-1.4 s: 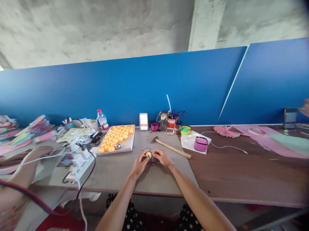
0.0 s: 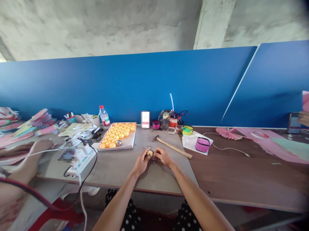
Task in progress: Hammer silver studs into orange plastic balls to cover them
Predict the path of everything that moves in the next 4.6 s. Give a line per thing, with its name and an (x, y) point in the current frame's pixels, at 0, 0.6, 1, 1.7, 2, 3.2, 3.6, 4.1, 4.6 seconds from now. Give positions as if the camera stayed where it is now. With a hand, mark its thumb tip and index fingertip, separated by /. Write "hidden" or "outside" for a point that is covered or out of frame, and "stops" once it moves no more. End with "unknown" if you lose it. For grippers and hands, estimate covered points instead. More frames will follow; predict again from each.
right hand: (153, 154)/(155, 155) (153, 154)/(155, 155) (160, 149)/(159, 149) (159, 154)/(156, 153) (161, 151)/(158, 152) (159, 150)/(155, 148) (157, 151)/(155, 151) (154, 153)/(153, 154) (154, 154)/(153, 157)

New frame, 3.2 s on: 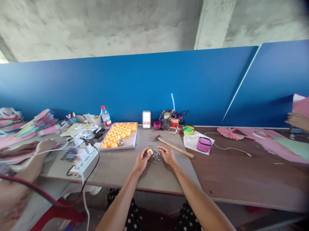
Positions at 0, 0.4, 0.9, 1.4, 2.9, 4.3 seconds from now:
right hand: (160, 149)/(157, 148) (158, 150)/(157, 150) (156, 153)/(154, 154) (156, 154)/(155, 156) (162, 152)/(160, 149) (162, 153)/(159, 154)

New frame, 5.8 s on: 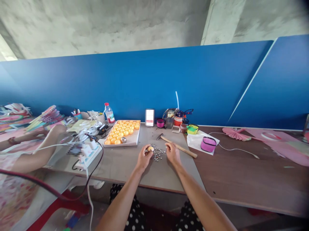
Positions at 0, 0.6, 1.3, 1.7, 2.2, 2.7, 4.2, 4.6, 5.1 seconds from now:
right hand: (168, 148)/(165, 146) (166, 148)/(162, 147) (165, 148)/(162, 147) (165, 148)/(162, 148) (163, 148)/(161, 149) (157, 147)/(156, 148) (154, 149)/(152, 150) stops

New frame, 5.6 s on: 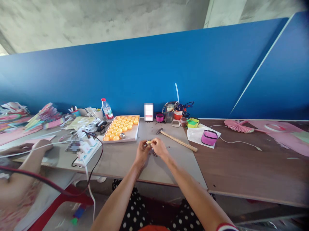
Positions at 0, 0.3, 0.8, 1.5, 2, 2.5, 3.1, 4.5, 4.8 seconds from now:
wooden-handled hammer: (175, 139) (175, 139) (175, 139) (170, 135) (164, 142) stops
right hand: (153, 144)/(152, 144) (157, 138)/(156, 138) (176, 141)/(176, 139) (173, 137)/(172, 137) (165, 142)/(168, 145) (167, 141)/(168, 144) (168, 141)/(169, 144) stops

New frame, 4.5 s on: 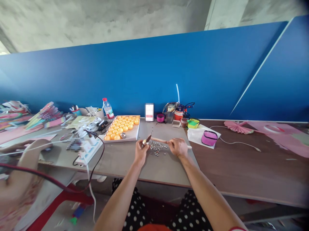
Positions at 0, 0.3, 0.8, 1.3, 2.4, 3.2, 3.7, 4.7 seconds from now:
wooden-handled hammer: (165, 142) (165, 141) (169, 139) (175, 140) stops
left hand: (149, 144)/(143, 141) (148, 144)/(143, 141) (148, 143)/(142, 140) (147, 143)/(143, 140) (149, 143)/(146, 141) (148, 143)/(146, 138) (150, 144)/(147, 138) (151, 145)/(150, 139)
right hand: (169, 141)/(171, 146) (169, 141)/(171, 145) (171, 139)/(172, 143) (174, 139)/(177, 139) (170, 145)/(170, 145) (171, 144)/(167, 141) (160, 142)/(159, 142) (153, 144)/(152, 145)

